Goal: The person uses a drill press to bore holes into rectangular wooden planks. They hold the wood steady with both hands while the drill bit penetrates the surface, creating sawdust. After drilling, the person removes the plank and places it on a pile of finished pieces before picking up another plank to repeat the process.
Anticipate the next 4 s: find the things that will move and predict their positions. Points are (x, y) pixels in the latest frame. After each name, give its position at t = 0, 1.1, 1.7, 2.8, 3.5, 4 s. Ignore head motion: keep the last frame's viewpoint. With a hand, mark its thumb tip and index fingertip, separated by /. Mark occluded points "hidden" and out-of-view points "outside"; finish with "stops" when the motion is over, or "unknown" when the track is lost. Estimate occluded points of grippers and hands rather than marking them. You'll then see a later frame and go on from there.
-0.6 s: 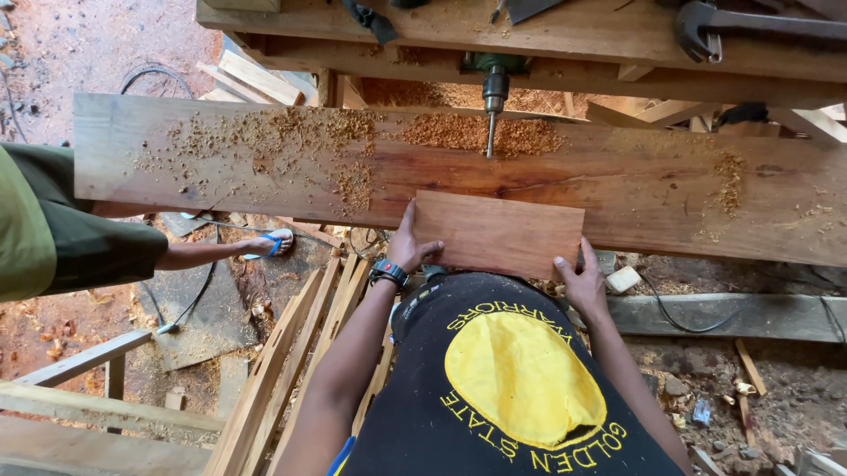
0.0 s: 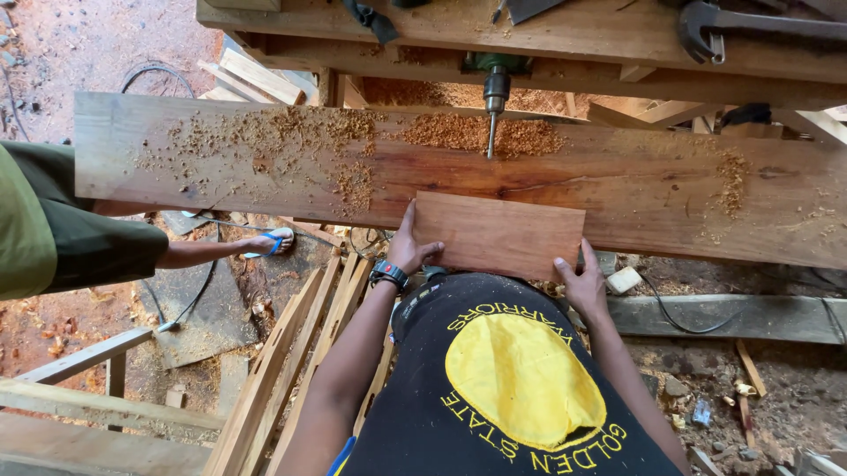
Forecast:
short rectangular wooden plank: (499, 235) (501, 235) (506, 226) (502, 223) (507, 217) (508, 217)
left hand: (447, 243)/(415, 195) (449, 240)/(418, 194) (453, 261)/(417, 195) (450, 258)/(439, 187) (453, 252)/(442, 182) (454, 251)/(441, 184)
right hand: (561, 255)/(585, 236) (562, 254)/(586, 234) (563, 242)/(591, 222) (563, 236)/(587, 222) (571, 208)/(594, 196) (573, 206)/(592, 196)

